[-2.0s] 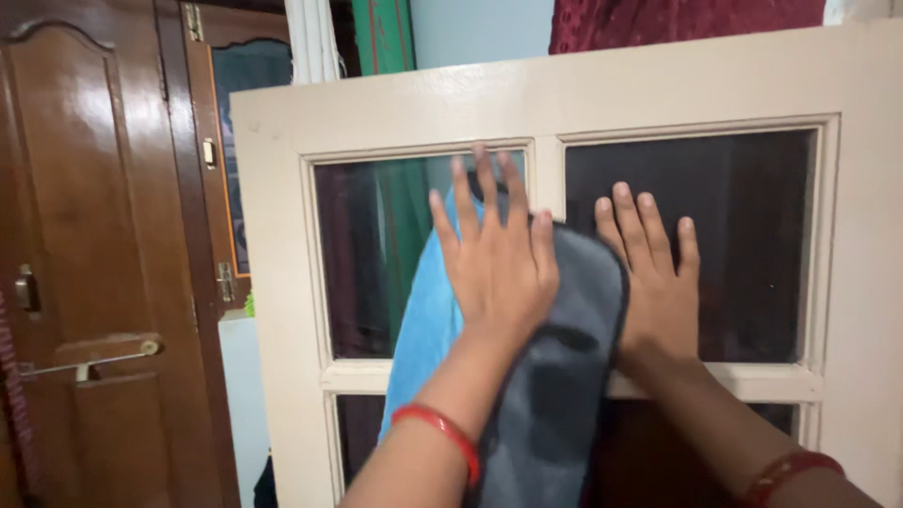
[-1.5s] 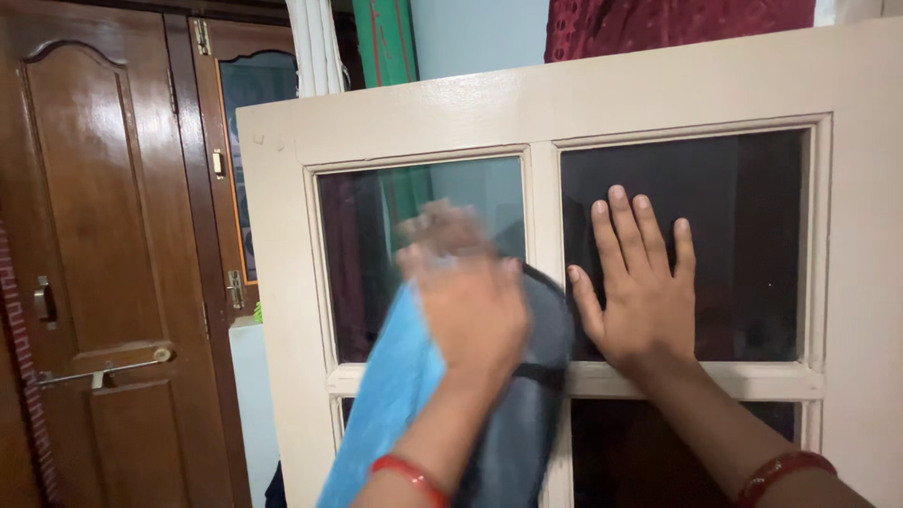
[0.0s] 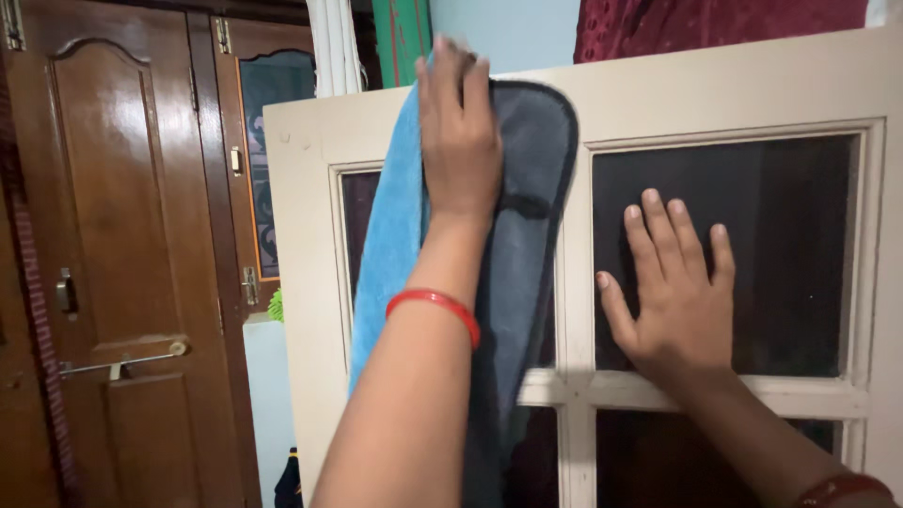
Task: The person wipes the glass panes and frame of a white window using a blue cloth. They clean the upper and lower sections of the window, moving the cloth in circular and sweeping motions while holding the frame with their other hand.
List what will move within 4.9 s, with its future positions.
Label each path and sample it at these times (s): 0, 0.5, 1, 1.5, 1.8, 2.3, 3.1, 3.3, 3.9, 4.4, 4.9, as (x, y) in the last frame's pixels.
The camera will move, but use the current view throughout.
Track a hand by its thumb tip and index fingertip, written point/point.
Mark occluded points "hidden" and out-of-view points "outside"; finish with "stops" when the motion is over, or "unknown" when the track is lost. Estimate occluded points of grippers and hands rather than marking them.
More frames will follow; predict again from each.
blue and grey cloth: (466, 268) (449, 277) (526, 240) (388, 280) (478, 257) (488, 263) (529, 266) (441, 287) (433, 300) (470, 251) (411, 286)
left hand: (484, 93)/(483, 47) (508, 179)/(476, 100) (572, 118)/(555, 46) (467, 143)/(435, 82) (513, 160)/(496, 102) (570, 143)/(551, 66) (609, 153)/(614, 65) (452, 148)/(427, 86) (470, 164)/(432, 95) (475, 56)/outside (417, 136)/(371, 83)
right hand: (605, 282)/(633, 217) (595, 170)/(621, 90) (599, 156)/(614, 99) (646, 138)/(659, 64) (668, 137)/(680, 66) (671, 139)/(683, 67) (670, 145)/(685, 70) (675, 148)/(689, 72) (666, 149)/(681, 77) stops

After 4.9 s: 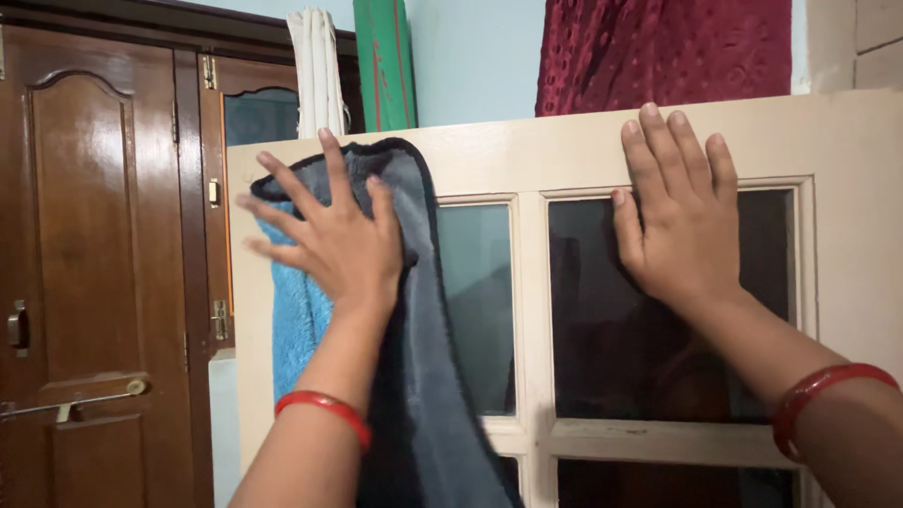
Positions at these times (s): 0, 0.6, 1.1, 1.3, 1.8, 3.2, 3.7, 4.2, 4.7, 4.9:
blue and grey cloth: (374, 325) (468, 333) (556, 337) (593, 311) (753, 324) (708, 410) (642, 414) (656, 413) (643, 439) (714, 458)
left hand: (382, 175)/(336, 124) (514, 169)/(456, 57) (392, 211)/(375, 146) (388, 223)/(370, 159) (422, 245)/(363, 181) (411, 273)/(362, 206) (406, 288)/(357, 226) (405, 314)/(363, 253) stops
right hand: (622, 193)/(634, 126) (521, 157)/(571, 79) (587, 137)/(615, 89) (448, 156)/(539, 92) (658, 138)/(737, 71) (637, 314)/(672, 276) (591, 320)/(606, 269) (580, 336)/(603, 267) (580, 342)/(594, 271) (653, 313)/(686, 246)

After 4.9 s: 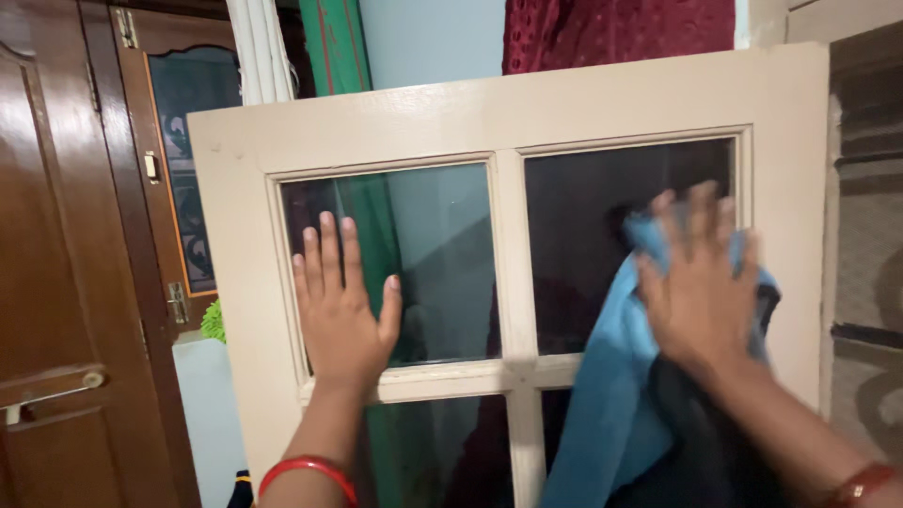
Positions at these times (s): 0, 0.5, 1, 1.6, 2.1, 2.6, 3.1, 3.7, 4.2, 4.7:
blue and grey cloth: (670, 374) (668, 391) (661, 406) (671, 382) (666, 404) (650, 382) (655, 399) (654, 393) (646, 378) (663, 371)
right hand: (618, 255)/(647, 191) (620, 245)/(640, 177) (625, 266)/(655, 200) (632, 229)/(674, 166) (651, 245)/(695, 182) (654, 236)/(686, 202) (641, 260)/(665, 216) (630, 248)/(660, 193) (644, 236)/(672, 178) (638, 254)/(648, 196)

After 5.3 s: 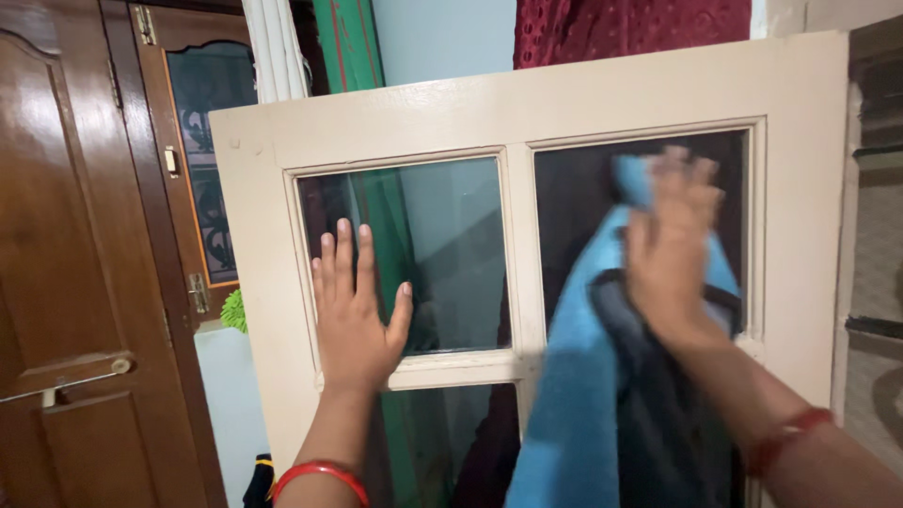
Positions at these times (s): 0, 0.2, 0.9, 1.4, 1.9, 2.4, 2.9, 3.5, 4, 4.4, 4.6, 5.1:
blue and grey cloth: (638, 346) (604, 387) (663, 393) (657, 401) (645, 401) (642, 431) (489, 364) (468, 336) (446, 349) (437, 375) (437, 344) (471, 351)
left hand: (406, 286)/(362, 228) (403, 283)/(362, 226) (405, 285)/(364, 226) (405, 286)/(364, 226) (404, 286)/(364, 228) (452, 283)/(385, 215) (442, 276)/(467, 225) (450, 241)/(391, 177) (481, 271)/(462, 195) (493, 308)/(485, 235) (438, 250)/(412, 180) (481, 264)/(456, 196)
right hand: (624, 227)/(639, 169) (578, 295)/(571, 241) (660, 274)/(662, 216) (662, 279)/(661, 223) (643, 286)/(627, 240) (647, 281)/(640, 235) (620, 270)/(623, 207) (648, 293)/(667, 225) stops

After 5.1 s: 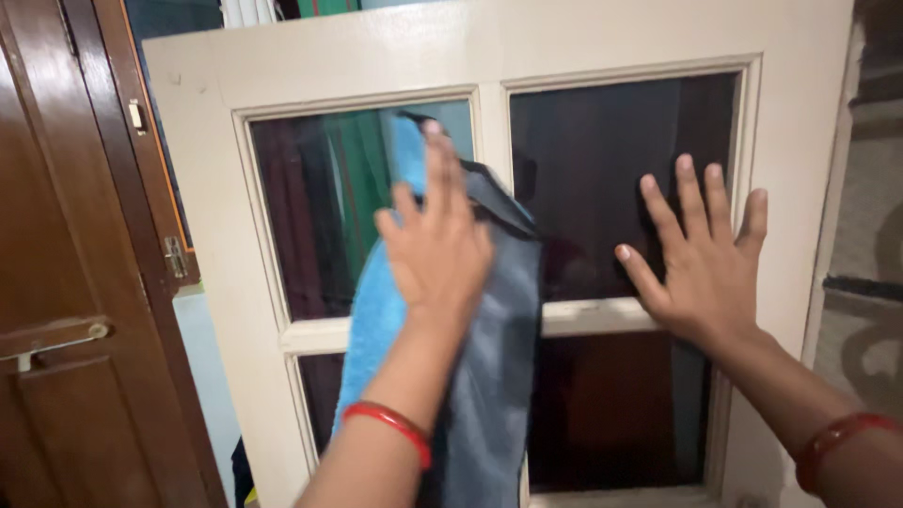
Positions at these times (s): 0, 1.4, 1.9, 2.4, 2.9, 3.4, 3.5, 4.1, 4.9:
blue and grey cloth: (444, 310) (367, 345) (351, 359) (391, 354) (388, 304) (443, 332) (405, 325) (363, 331) (315, 368)
left hand: (457, 220)/(428, 143) (392, 244)/(342, 188) (359, 247)/(299, 192) (366, 204)/(314, 148) (401, 187)/(363, 128) (447, 243)/(420, 146) (389, 216)/(350, 121) (370, 231)/(340, 141) (335, 242)/(291, 182)
right hand: (625, 250)/(650, 179) (630, 252)/(655, 181) (630, 253)/(657, 180) (630, 253)/(655, 182) (629, 252)/(653, 181) (629, 253)/(655, 181) (630, 254)/(656, 183) (631, 252)/(658, 181) (437, 225)/(476, 145)

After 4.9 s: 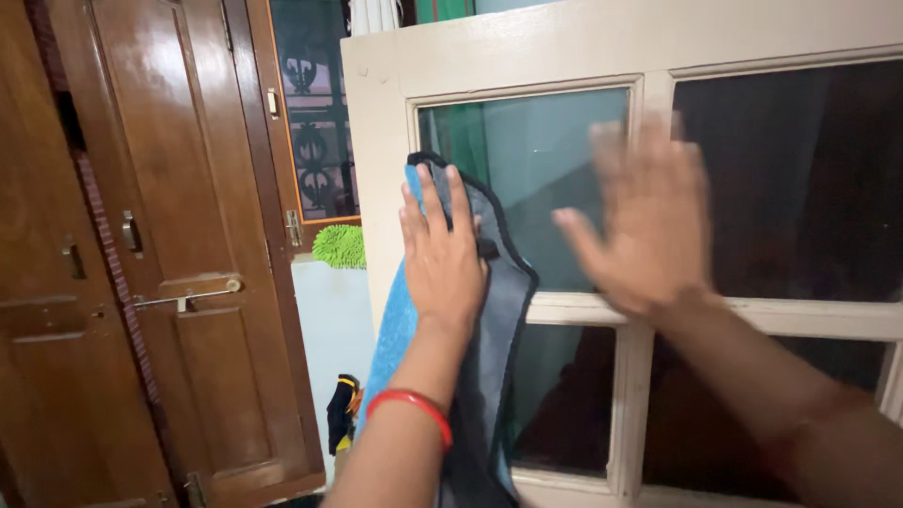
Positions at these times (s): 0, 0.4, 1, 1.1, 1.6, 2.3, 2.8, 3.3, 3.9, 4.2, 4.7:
blue and grey cloth: (454, 332) (450, 260) (423, 252) (427, 237) (423, 399) (422, 377) (416, 269) (434, 406) (415, 328) (411, 400) (409, 296)
left hand: (476, 220)/(449, 163) (456, 144)/(422, 75) (417, 110)/(378, 59) (418, 83)/(377, 29) (414, 335)/(386, 297) (416, 285)/(387, 251) (435, 163)/(405, 101) (434, 322)/(406, 285) (412, 202)/(387, 158) (408, 322)/(386, 284) (408, 182)/(384, 136)
right hand: (583, 210)/(632, 132) (569, 192)/(597, 126) (565, 196)/(580, 132) (565, 195)/(581, 133) (562, 196)/(577, 133) (561, 194)/(577, 136) stops

